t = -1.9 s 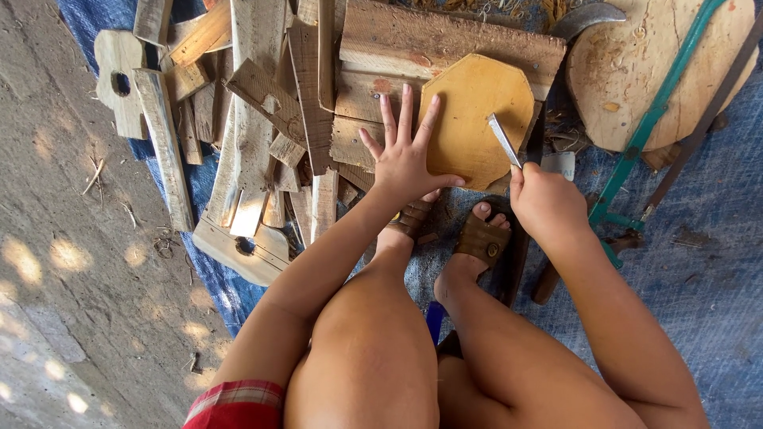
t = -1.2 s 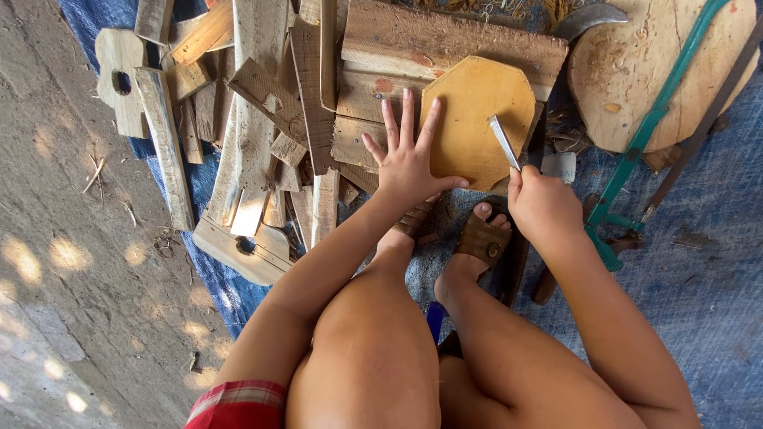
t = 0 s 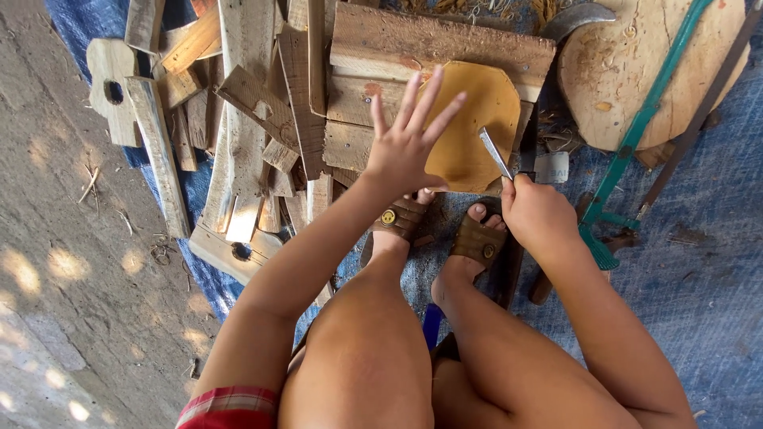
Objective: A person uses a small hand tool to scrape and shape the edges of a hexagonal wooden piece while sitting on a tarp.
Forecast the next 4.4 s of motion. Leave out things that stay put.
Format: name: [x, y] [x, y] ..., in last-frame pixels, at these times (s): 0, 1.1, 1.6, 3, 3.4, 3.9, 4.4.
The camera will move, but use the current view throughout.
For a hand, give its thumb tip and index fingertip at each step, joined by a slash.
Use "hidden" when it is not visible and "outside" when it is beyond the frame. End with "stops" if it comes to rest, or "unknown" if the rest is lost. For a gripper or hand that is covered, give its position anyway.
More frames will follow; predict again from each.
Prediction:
left hand: [445, 186]/[461, 96] [464, 177]/[458, 80] [481, 179]/[448, 89] [461, 180]/[464, 84] [471, 179]/[465, 85] [475, 178]/[459, 85] [486, 175]/[450, 92]

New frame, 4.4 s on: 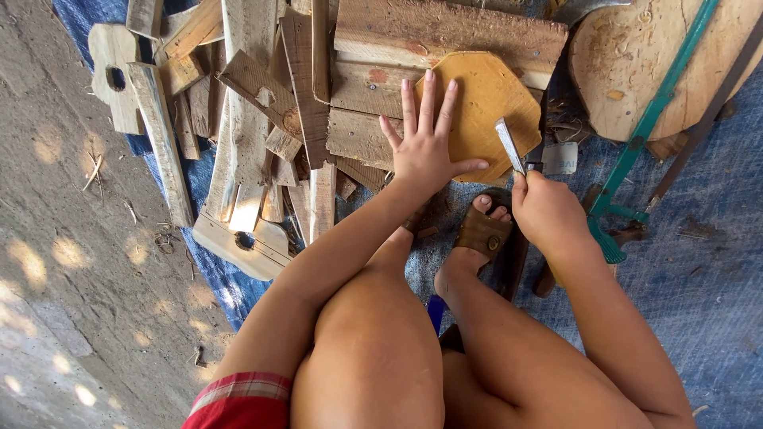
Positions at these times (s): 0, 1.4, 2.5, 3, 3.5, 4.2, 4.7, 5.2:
yellow polygonal wooden piece: [478, 117] [479, 116] [480, 117] [479, 117] [480, 116] [464, 139] stops
chisel with yellow wooden handle: [529, 186] [527, 189] [528, 191] [527, 193] [527, 202] [563, 190] [563, 188] [570, 190]
left hand: [490, 171]/[456, 86] [492, 168]/[452, 87] [492, 169]/[452, 88] [493, 170]/[452, 87] [493, 168]/[452, 87] [331, 79]/[333, 69] [414, 192]/[412, 183] [393, 145]/[397, 141]
right hand: [521, 180]/[529, 198] [518, 183]/[528, 204] [518, 186]/[527, 204] [517, 188]/[525, 207] [514, 195]/[526, 215] [552, 185]/[555, 206] [542, 183]/[559, 207] [551, 183]/[564, 211]

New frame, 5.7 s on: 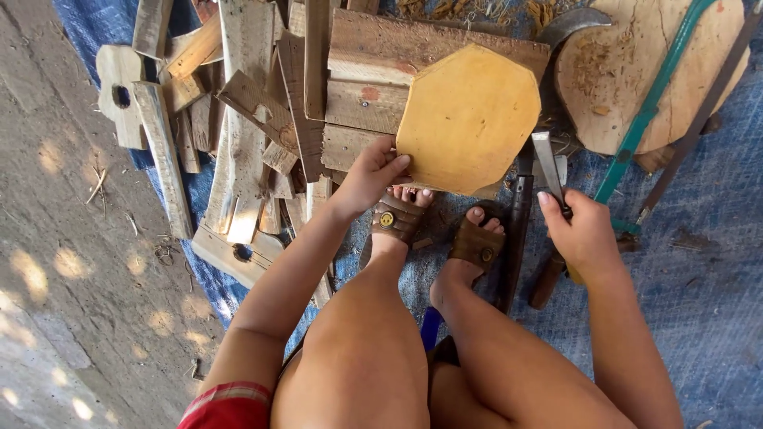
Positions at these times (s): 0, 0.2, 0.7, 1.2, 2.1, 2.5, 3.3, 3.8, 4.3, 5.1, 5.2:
yellow polygonal wooden piece: [467, 120] [469, 116] [468, 131] [467, 131] [494, 136] [496, 139] [502, 137] [506, 137] [486, 137] [478, 139] [478, 139]
chisel with yellow wooden handle: [561, 203] [559, 201] [551, 187] [533, 172] [519, 201] [515, 203] [514, 201] [533, 197] [548, 192] [533, 203] [534, 203]
left hand: [403, 157]/[409, 147] [410, 159]/[416, 150] [425, 182]/[415, 188] [435, 184]/[434, 103] [465, 187]/[447, 128] [467, 187]/[451, 136] [479, 176]/[461, 150] [485, 188]/[458, 150] [447, 157]/[470, 93] [407, 211]/[403, 205] [423, 196]/[415, 165]
right hand: [545, 197]/[552, 222] [539, 197]/[546, 222] [546, 183]/[556, 191] [519, 167]/[527, 187] [517, 176]/[505, 204] [518, 178]/[503, 205] [518, 175]/[503, 204] [521, 185]/[523, 206] [543, 191]/[546, 197] [524, 202]/[527, 198] [523, 203]/[528, 194]

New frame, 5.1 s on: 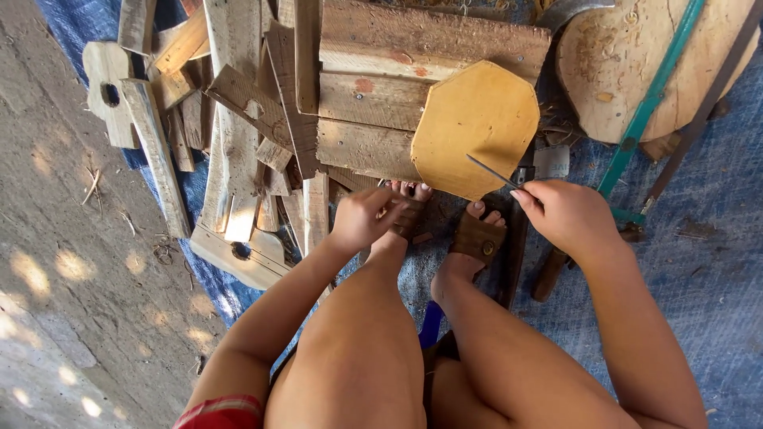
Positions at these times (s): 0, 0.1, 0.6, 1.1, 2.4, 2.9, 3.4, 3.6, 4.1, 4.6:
yellow polygonal wooden piece: [475, 130] [475, 130] [469, 153] [467, 152] [452, 143] stops
chisel with yellow wooden handle: [532, 195] [533, 195] [558, 191] [544, 186] [538, 177] [529, 175] [527, 174] [527, 172] [532, 173] [531, 183]
left hand: [402, 207]/[398, 201] [418, 191]/[408, 159] [406, 156]/[467, 108] [422, 172]/[395, 113] [429, 104]/[437, 69] [418, 186]/[435, 101] stops
right hand: [523, 195]/[526, 189] [521, 195]/[526, 185] [528, 186]/[537, 180] [509, 177]/[537, 181] [525, 174]/[541, 191] [516, 170]/[536, 187] [518, 167]/[535, 183] [520, 166]/[537, 181] [522, 166]/[541, 183] [522, 179]/[538, 196]

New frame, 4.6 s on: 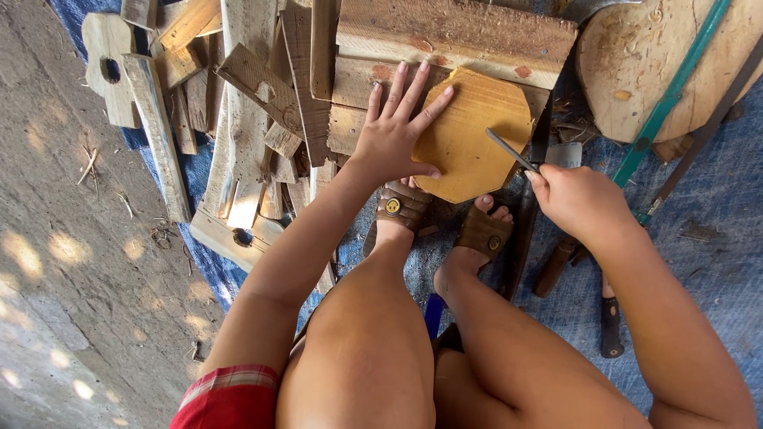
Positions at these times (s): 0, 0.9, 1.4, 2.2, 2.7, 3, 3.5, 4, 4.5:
chisel with yellow wooden handle: [547, 181] [538, 196] [534, 200] [532, 207] [529, 218] [527, 219] [521, 225] stops
left hand: [434, 181]/[452, 90] [447, 185]/[445, 99] [448, 186]/[442, 101] [452, 187]/[438, 104] [454, 185]/[437, 103] [456, 185]/[436, 105] [457, 185]/[436, 105] [456, 185]/[435, 105] [466, 181]/[435, 102]
right hand: [538, 176]/[554, 194] [530, 189]/[545, 210] [524, 198]/[534, 217] [521, 199]/[529, 225] [517, 204]/[527, 236] [515, 202]/[521, 238] [507, 212]/[511, 241] stops

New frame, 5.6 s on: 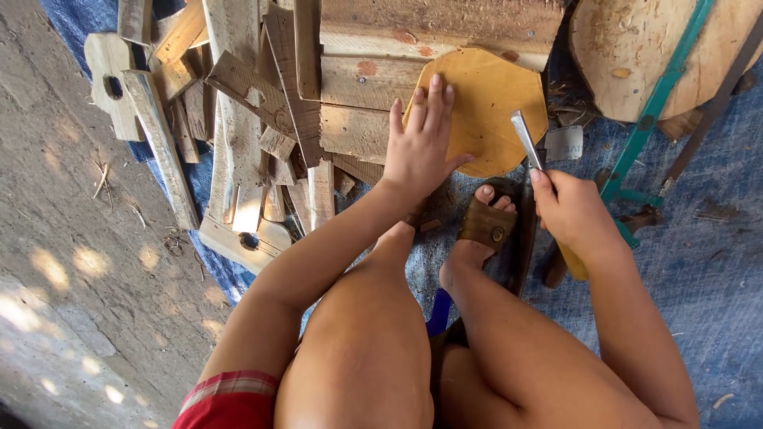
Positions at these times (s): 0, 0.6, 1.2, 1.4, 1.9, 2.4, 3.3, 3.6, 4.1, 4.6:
yellow polygonal wooden piece: [480, 112] [484, 110] [484, 108] [485, 109] [475, 112] [465, 106] stops
chisel with yellow wooden handle: [547, 184] [542, 175] [543, 178] [540, 182] [547, 190] [549, 163] [550, 168] [546, 170] [540, 180] [534, 172]
left hand: [471, 155]/[446, 87] [466, 168]/[433, 78] [467, 167]/[428, 80] [469, 164]/[426, 80] [457, 151]/[416, 96] [389, 157]/[411, 140] [390, 147]/[389, 120] [398, 154]/[399, 135] [396, 154]/[400, 144] [407, 166]/[409, 156]
right hand: [537, 177]/[539, 206] [533, 165]/[543, 191] [534, 170]/[537, 195] [529, 172]/[533, 203] [537, 174]/[527, 208] [529, 157]/[523, 142] [537, 157]/[523, 149] [533, 161]/[519, 149] [519, 170]/[521, 195] [532, 204]/[537, 153]

